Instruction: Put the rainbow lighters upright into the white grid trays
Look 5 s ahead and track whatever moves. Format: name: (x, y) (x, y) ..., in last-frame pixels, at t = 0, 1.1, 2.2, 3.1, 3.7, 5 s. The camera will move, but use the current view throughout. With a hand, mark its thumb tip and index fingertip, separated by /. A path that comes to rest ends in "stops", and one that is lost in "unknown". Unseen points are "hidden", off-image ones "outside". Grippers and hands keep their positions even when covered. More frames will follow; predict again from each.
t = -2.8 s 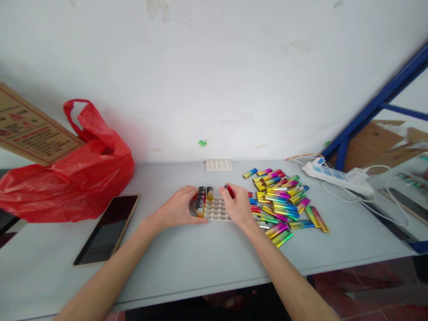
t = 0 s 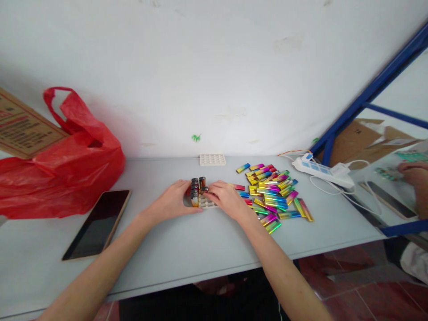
red and gold lighter: (237, 187) (237, 187) (236, 178) (217, 185) stops
right hand: (203, 196)/(203, 196) (205, 191)/(207, 188) (239, 179)/(239, 174) (213, 176)/(210, 174) (211, 179)/(211, 183) (210, 183)/(213, 190)

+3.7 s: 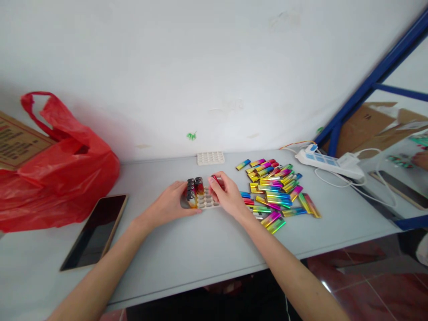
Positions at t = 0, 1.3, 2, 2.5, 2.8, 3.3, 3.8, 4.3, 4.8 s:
red and gold lighter: (215, 183) (216, 185) (206, 193) (201, 191) (200, 191) stops
blue and gold lighter: (245, 194) (245, 194) (245, 194) (245, 194) (245, 194) (237, 194) (227, 172) (206, 182) (214, 187)
right hand: (208, 179)/(208, 183) (207, 183)/(211, 190) (203, 193)/(204, 195) (197, 196)/(205, 192) (200, 199)/(206, 195) (244, 191)/(244, 188) (234, 173)/(236, 170) (211, 168)/(211, 174) (205, 182)/(216, 196)

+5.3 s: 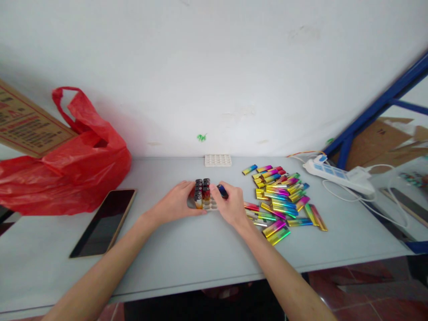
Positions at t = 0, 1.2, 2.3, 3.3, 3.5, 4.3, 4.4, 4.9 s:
blue and gold lighter: (223, 192) (211, 198) (206, 196) stops
blue and gold lighter: (249, 169) (249, 169) (245, 170) (232, 177) (230, 180) (226, 193) (226, 193) (222, 190)
right hand: (211, 186)/(220, 200) (207, 199)/(208, 202) (240, 175)/(241, 167) (222, 173)/(223, 171) unknown

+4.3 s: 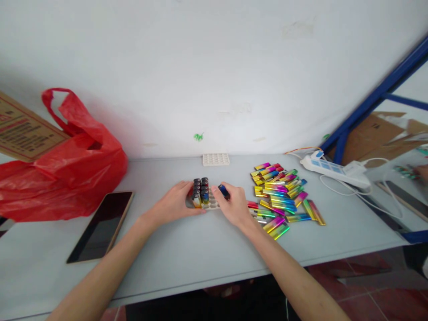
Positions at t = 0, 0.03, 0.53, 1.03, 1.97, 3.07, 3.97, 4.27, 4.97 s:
blue and gold lighter: (224, 192) (224, 192) (221, 189) (213, 195) (205, 200) stops
green and gold lighter: (282, 233) (282, 233) (282, 233) (282, 233) (282, 233) (267, 198) (220, 186) (223, 184) (223, 185)
right hand: (212, 187)/(223, 200) (212, 187)/(223, 200) (212, 188)/(215, 193) (209, 196)/(214, 202) (206, 200)/(217, 208) (270, 200)/(267, 196) (218, 175)/(222, 194) (221, 175)/(224, 193) (223, 172)/(220, 193)

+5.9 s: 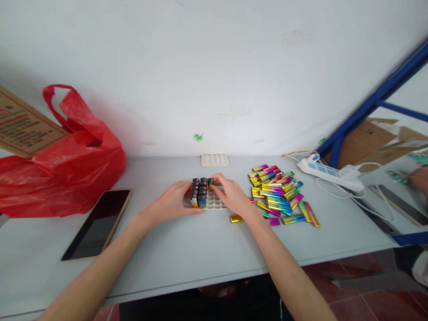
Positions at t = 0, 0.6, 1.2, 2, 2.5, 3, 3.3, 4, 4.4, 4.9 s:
red and gold lighter: (244, 200) (242, 199) (244, 174) (228, 187) (230, 186) (228, 185) (223, 183) (211, 188) stops
right hand: (211, 187)/(208, 182) (247, 200)/(245, 198) (242, 166)/(242, 165) (219, 186)/(228, 196) (218, 183)/(230, 194) (218, 182)/(225, 192) (219, 181)/(222, 189) (210, 193)/(215, 192) (246, 197)/(244, 195) (248, 208)/(245, 206)

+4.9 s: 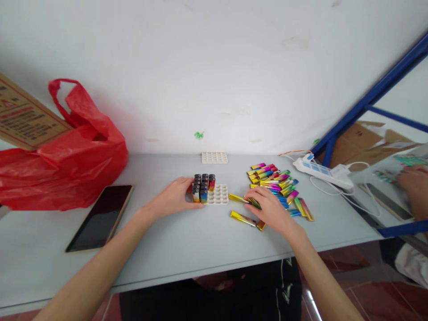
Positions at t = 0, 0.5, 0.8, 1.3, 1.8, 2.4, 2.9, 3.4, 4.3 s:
silver and gold lighter: (240, 200) (242, 173) (227, 173) (232, 181) (231, 183) (229, 183) (228, 179) (217, 189) (212, 188)
right hand: (247, 203)/(244, 201) (243, 163)/(239, 162) (221, 171)/(223, 179) (225, 179)/(232, 190) (222, 179)/(233, 192) (219, 180)/(230, 191) (222, 177)/(222, 184) (214, 189)/(213, 190) (247, 221)/(247, 216)

